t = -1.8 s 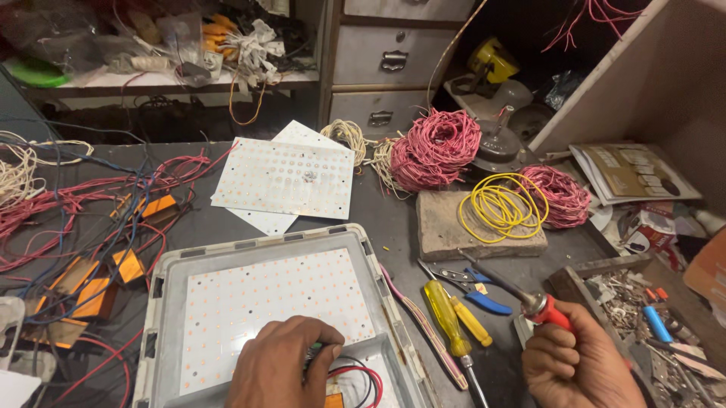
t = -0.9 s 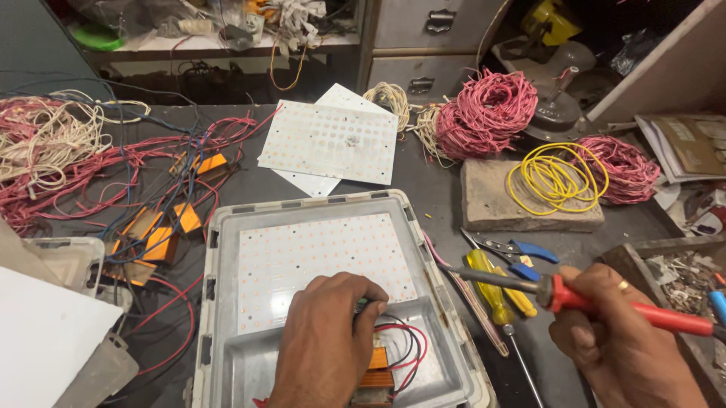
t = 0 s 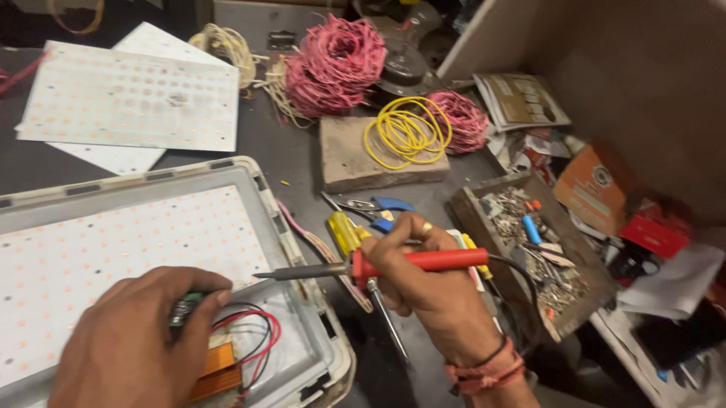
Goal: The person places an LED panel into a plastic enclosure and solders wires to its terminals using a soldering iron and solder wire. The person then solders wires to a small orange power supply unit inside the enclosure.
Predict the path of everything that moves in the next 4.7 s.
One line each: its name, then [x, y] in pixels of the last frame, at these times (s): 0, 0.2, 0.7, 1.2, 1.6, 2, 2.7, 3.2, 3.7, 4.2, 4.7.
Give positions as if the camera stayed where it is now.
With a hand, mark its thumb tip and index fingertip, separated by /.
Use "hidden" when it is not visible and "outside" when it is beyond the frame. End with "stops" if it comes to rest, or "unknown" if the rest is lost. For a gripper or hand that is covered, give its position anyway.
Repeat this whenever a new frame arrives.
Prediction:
red-handled soldering iron: [369, 265] [367, 272] [373, 265] [376, 259] [374, 261] [373, 262] [397, 242] [395, 240] [398, 234] [400, 231] [399, 212]
solder wire spool: [185, 311] [187, 314] [178, 306] [165, 307] [164, 307] [164, 307] outside outside outside stops
orange power supply unit: [218, 358] [218, 358] [218, 358] [218, 358] [218, 358] [218, 358] [218, 358] [218, 358] [207, 359] outside [206, 366]
orange power supply unit: [216, 383] [216, 383] [216, 383] [216, 383] [216, 383] [216, 383] [216, 383] [216, 383] [216, 383] [194, 384] [216, 399]
red wire lead: [272, 323] [272, 323] [272, 323] [272, 323] [272, 323] [272, 323] [272, 323] [272, 323] [272, 323] [272, 339] [265, 324]
left hand: [217, 307]/[216, 296] [222, 308]/[221, 296] [219, 301]/[218, 294] [212, 296]/[212, 291] [211, 297]/[211, 290] [210, 298]/[213, 290] outside outside [193, 377]/[192, 350] [164, 389]/[201, 341] [205, 387]/[206, 375]
right hand: [376, 248]/[385, 265] [370, 249]/[385, 266] [375, 243]/[383, 261] [379, 241]/[388, 252] [378, 241]/[381, 255] [376, 244]/[385, 256] [411, 220]/[422, 240] [406, 218]/[417, 241] [410, 214]/[418, 229] [410, 210]/[422, 229] [426, 195]/[422, 208]

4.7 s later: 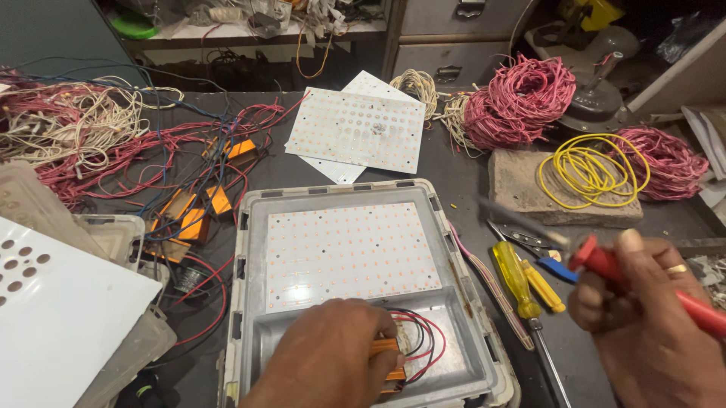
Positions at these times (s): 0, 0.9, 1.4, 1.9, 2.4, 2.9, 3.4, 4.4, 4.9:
red-handled soldering iron: [594, 258] [495, 245] [514, 243] [509, 244] [538, 241] [510, 244] [525, 241] [535, 239] [529, 237]
orange power supply unit: [385, 348] [390, 368] [381, 333] [379, 344] hidden hidden hidden hidden [387, 346]
black wire lead: [422, 324] [422, 317] [429, 308] [427, 297] [440, 313] [435, 324] stops
red wire lead: [433, 330] [432, 329] [435, 322] [430, 304] [444, 316] [434, 299] [419, 321] [436, 305] [426, 329]
left hand: [386, 365]/[382, 356] [385, 345]/[395, 341] [410, 348]/[404, 330] [411, 379]/[416, 348] [422, 375]/[427, 361] [423, 377]/[427, 359] [430, 297]/[435, 308] [418, 285]/[440, 279] [405, 289]/[406, 301]
right hand: [637, 248]/[627, 260] [447, 323]/[478, 267] [470, 320]/[499, 262] [463, 324]/[506, 264] [478, 317]/[532, 259] [451, 328]/[498, 273] [454, 320]/[510, 273] [449, 325]/[514, 272] [583, 270]/[551, 243]

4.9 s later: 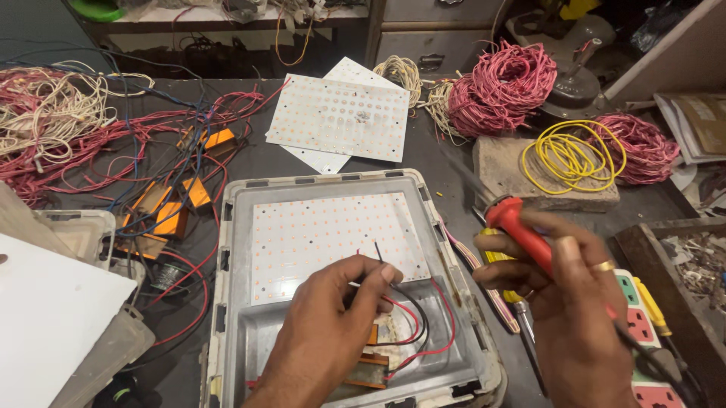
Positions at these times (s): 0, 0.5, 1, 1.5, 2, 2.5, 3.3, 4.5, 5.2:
red-handled soldering iron: [510, 220] [553, 224] [576, 240] [578, 247] [573, 266] [541, 290] [522, 295] stops
black wire lead: [417, 308] [422, 311] [418, 314] [417, 318] [418, 322] [416, 318] [415, 345] stops
red wire lead: [410, 316] [413, 319] [414, 331] hidden hidden hidden hidden hidden hidden
left hand: [388, 277]/[389, 289] [403, 284]/[401, 283] [407, 300]/[401, 288] [401, 307]/[401, 283] [406, 309]/[400, 294] [405, 314]/[399, 303] stops
right hand: [564, 250]/[532, 225] [621, 245]/[582, 225] [651, 253]/[616, 253] [650, 257]/[622, 258] [626, 266]/[602, 268] [583, 285]/[569, 283] [553, 285]/[550, 290] stops

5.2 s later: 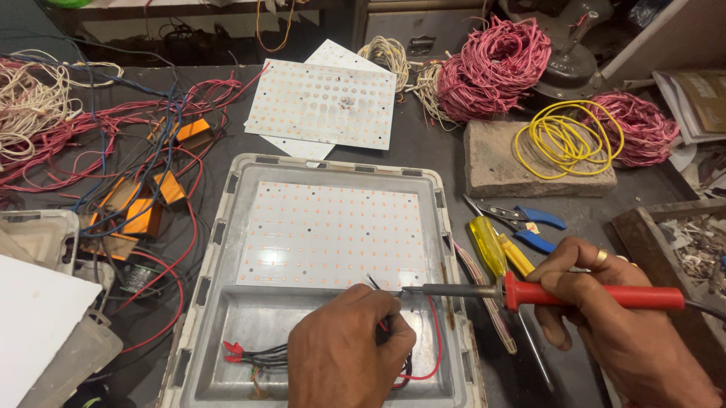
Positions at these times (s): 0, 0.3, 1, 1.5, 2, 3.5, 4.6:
red-handled soldering iron: [523, 292] [522, 293] [521, 293] [525, 290] [522, 292] [544, 272] [568, 257]
black wire lead: [410, 357] [408, 360] [408, 363] [408, 364] [408, 366] [405, 363] [410, 328]
left hand: [397, 323]/[393, 309] [397, 323]/[392, 311] [398, 323]/[392, 311] [397, 324]/[391, 316] [397, 324]/[391, 315] [397, 325]/[390, 314] [374, 302]/[350, 279]
right hand: [553, 280]/[552, 285] [550, 280]/[549, 285] [548, 279]/[549, 285] [560, 278]/[557, 280] [555, 278]/[553, 283] [588, 260]/[586, 273] [616, 248]/[610, 265]

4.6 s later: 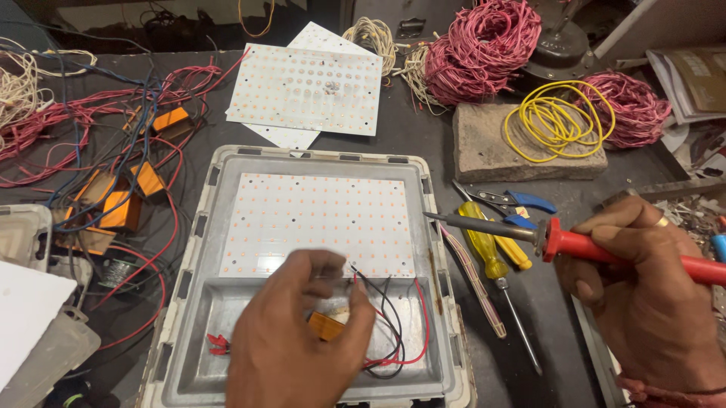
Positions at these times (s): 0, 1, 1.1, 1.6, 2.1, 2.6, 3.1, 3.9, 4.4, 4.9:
red-handled soldering iron: [561, 243] [559, 242] [558, 241] [548, 211] [469, 210] [458, 214] [513, 194] [562, 267] [540, 275] [530, 276]
red wire lead: [383, 318] [387, 318] [389, 323] [404, 286] [415, 286] [421, 298] [410, 293] [405, 286] stops
left hand: [363, 290]/[339, 268] [366, 283]/[365, 277] [377, 290]/[378, 274] [398, 298]/[395, 289] [407, 304]/[406, 291] [411, 317]/[410, 301] [403, 311]/[402, 300] [399, 306]/[395, 295] stops
right hand: [611, 233]/[605, 251] [606, 229]/[600, 245] [606, 231]/[600, 244] [606, 213]/[573, 213] [453, 282]/[464, 245] [436, 293]/[450, 250] [566, 211]/[513, 220] [623, 256]/[591, 263] [593, 260]/[564, 262] [582, 258]/[551, 260]

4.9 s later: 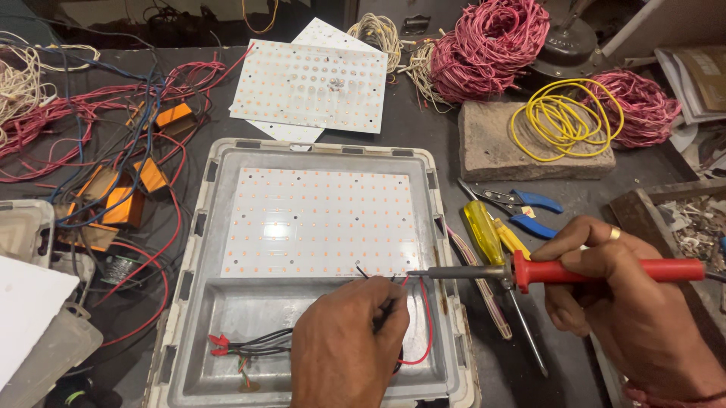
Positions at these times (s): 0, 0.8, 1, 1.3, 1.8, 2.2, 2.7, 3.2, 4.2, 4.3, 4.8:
red-handled soldering iron: [532, 272] [530, 274] [529, 275] [530, 278] [528, 276] [568, 258] [578, 241] [578, 237] [587, 233] stops
left hand: [401, 305]/[396, 294] [400, 307]/[396, 295] [399, 307]/[395, 294] [399, 306]/[395, 292] [399, 308]/[396, 291] [400, 307]/[395, 295] [406, 299]/[394, 293] [430, 354]/[426, 343] [411, 324]/[404, 285] [398, 330]/[407, 285] [403, 322]/[408, 310]
right hand: [585, 255]/[553, 257] [579, 266]/[553, 259] [573, 265]/[553, 262] [567, 268]/[551, 267] [561, 266]/[550, 271] [617, 247]/[589, 251] [641, 238]/[606, 240] [644, 233]/[609, 237] [647, 231]/[612, 228] [646, 229]/[614, 235] [644, 231]/[615, 233]

